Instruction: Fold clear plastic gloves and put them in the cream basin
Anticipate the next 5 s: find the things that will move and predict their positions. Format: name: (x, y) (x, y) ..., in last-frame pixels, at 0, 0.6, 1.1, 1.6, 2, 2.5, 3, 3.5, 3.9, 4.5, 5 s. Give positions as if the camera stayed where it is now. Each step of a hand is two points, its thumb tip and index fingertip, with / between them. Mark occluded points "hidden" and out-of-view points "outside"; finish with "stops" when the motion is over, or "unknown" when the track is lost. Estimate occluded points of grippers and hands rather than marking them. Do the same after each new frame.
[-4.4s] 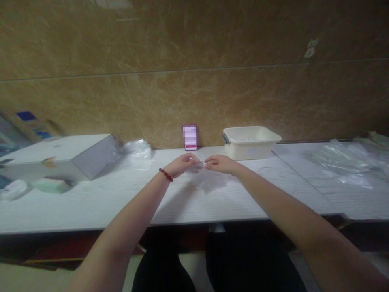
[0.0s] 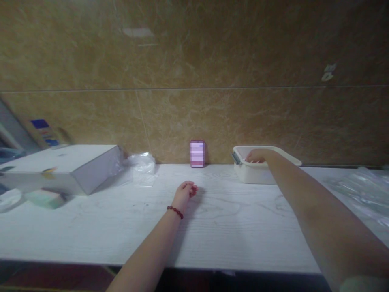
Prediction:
clear plastic glove: hidden hidden hidden hidden hidden (143, 173) (144, 174) (143, 175) (146, 174) (169, 180) (192, 194)
left hand: (194, 185)/(193, 184) (190, 183)/(190, 182) (190, 181)/(188, 179) (169, 173)/(169, 171) (145, 178)/(147, 176) (148, 181)/(147, 182) (146, 179)/(144, 180) (137, 176)/(137, 179) (139, 174)/(140, 175) (161, 169)/(161, 170) (185, 181)/(185, 178)
right hand: (246, 158)/(247, 158) (232, 166)/(232, 166) (216, 188)/(214, 187) (218, 188)/(216, 187) (218, 188)/(215, 188) (217, 189)/(215, 189) (217, 190)/(215, 189) (217, 190)/(214, 190) (217, 190)/(214, 190) (213, 189)/(212, 188) (210, 191)/(210, 184)

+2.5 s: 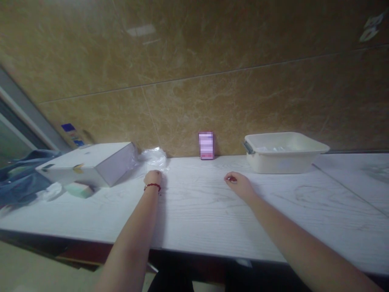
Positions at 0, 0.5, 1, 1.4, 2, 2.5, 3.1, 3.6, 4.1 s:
clear plastic glove: (156, 166) (156, 167) (156, 168) (158, 167) (179, 172) (202, 184) (206, 191) (209, 192) (216, 193)
left hand: (160, 174)/(160, 175) (158, 172)/(157, 173) (150, 169)/(150, 171) (152, 167)/(153, 168) (171, 161)/(171, 162) (194, 171)/(194, 169) (201, 176)/(202, 175) (191, 169)/(199, 173) (203, 185)/(201, 173)
right hand: (228, 180)/(225, 180) (228, 180)/(226, 180) (228, 181)/(225, 181) (228, 181)/(225, 181) (224, 179)/(223, 179) (220, 182)/(220, 174) (222, 179)/(222, 177) (221, 181)/(222, 184) (225, 176)/(227, 179)

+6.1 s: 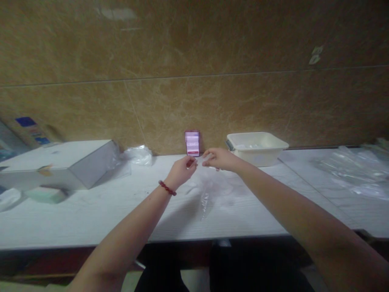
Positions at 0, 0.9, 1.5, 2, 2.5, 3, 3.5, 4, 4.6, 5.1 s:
clear plastic glove: (207, 187) (197, 174) (202, 177) (196, 176) (198, 178) (195, 180) (198, 181) (197, 175) (193, 156) (198, 179)
left hand: (197, 165)/(198, 164) (183, 154)/(184, 153) (201, 167)/(192, 155) (187, 162)/(185, 162) (188, 161)/(185, 163) (178, 161)/(182, 163) (185, 158)/(187, 161) (183, 152)/(185, 154) (180, 149)/(183, 146) (188, 195)/(190, 192)
right hand: (202, 165)/(203, 160) (205, 158)/(207, 161) (200, 158)/(201, 163) (206, 174)/(207, 167) (204, 178)/(208, 171) (215, 167)/(217, 168) (217, 163)/(219, 154) (203, 149)/(202, 150) (208, 149)/(204, 147) (210, 192)/(204, 190)

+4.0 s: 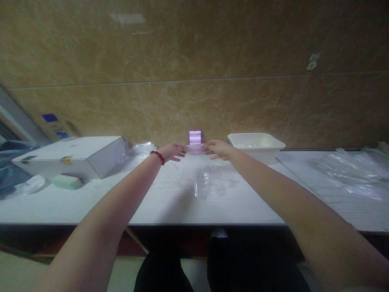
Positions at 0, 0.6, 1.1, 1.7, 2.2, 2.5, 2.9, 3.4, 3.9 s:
clear plastic glove: (199, 169) (196, 152) (199, 174) (197, 181) (195, 179) (194, 181) (193, 179) (193, 178) (194, 176)
left hand: (186, 148)/(188, 150) (184, 145)/(186, 143) (190, 187)/(191, 185) (193, 204)/(194, 195) (217, 214)/(212, 193) (218, 216)/(213, 196) (218, 216)/(213, 196) (218, 217)/(213, 196) (199, 186)/(203, 180)
right hand: (204, 146)/(204, 147) (209, 146)/(205, 144) (210, 185)/(205, 184) (209, 201)/(205, 195) (195, 186)/(189, 182) (196, 181)/(191, 174) (196, 172)/(192, 164) (210, 153)/(210, 148) (195, 198)/(195, 183)

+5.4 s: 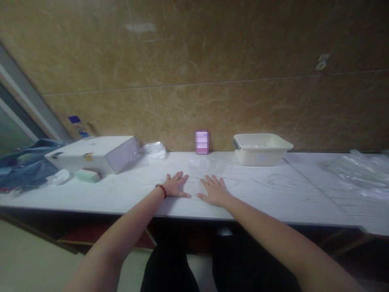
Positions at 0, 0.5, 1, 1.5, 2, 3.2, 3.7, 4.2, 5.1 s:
left hand: (188, 195)/(188, 176) (180, 174)/(178, 174) (176, 169)/(176, 166) (179, 179)/(174, 178) (187, 186)/(177, 182) (188, 185)/(189, 176) (190, 186)/(192, 179) (190, 186)/(192, 178) (188, 176)/(190, 175)
right hand: (198, 194)/(201, 179) (195, 187)/(193, 185) (189, 171)/(187, 170) (179, 174)/(177, 173) (181, 170)/(179, 171) (203, 178)/(198, 180) (204, 179)/(200, 180) (200, 181)/(199, 177) (217, 166)/(215, 165)

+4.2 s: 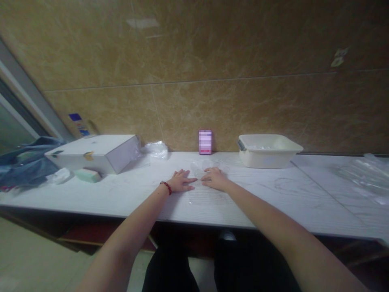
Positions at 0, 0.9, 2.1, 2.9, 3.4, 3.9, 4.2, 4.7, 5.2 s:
clear plastic glove: (204, 179) (206, 178) (217, 176) stops
left hand: (193, 188)/(195, 180) (192, 178)/(193, 176) (220, 185)/(221, 178) (217, 174)/(217, 169) (215, 166)/(217, 166) (214, 165)/(216, 167) (214, 166)/(217, 168) (215, 169)/(216, 172) (216, 170)/(216, 169)
right hand: (204, 183)/(202, 179) (221, 168)/(220, 166) (226, 170)/(227, 166) (226, 170)/(225, 162) (222, 171)/(222, 163) stops

